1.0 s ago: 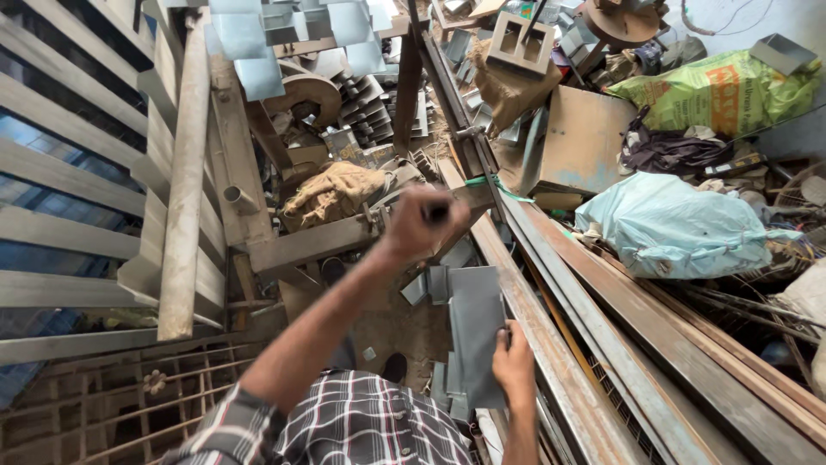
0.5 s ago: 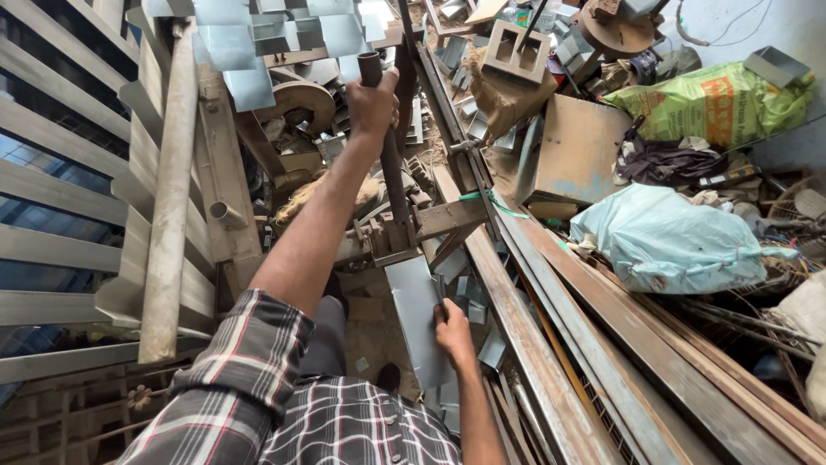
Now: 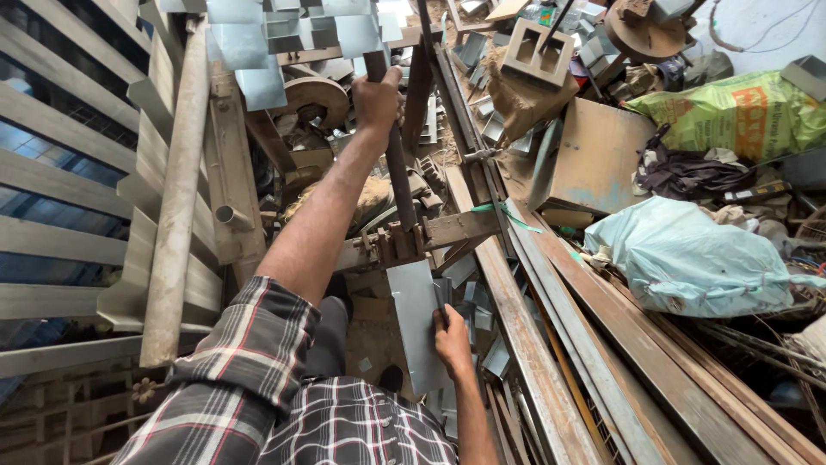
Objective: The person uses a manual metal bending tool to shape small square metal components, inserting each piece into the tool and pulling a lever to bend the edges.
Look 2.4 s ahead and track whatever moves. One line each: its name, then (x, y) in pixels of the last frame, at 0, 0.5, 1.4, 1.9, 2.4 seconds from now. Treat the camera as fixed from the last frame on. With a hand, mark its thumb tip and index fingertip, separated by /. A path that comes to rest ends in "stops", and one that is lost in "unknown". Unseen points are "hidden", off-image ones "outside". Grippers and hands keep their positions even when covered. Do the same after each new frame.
grey sheet metal piece: (418, 325) (416, 315) stops
right hand: (436, 310)/(442, 307) (430, 291)/(431, 292) (429, 284)/(429, 288) (428, 283)/(429, 288) (425, 285)/(425, 293)

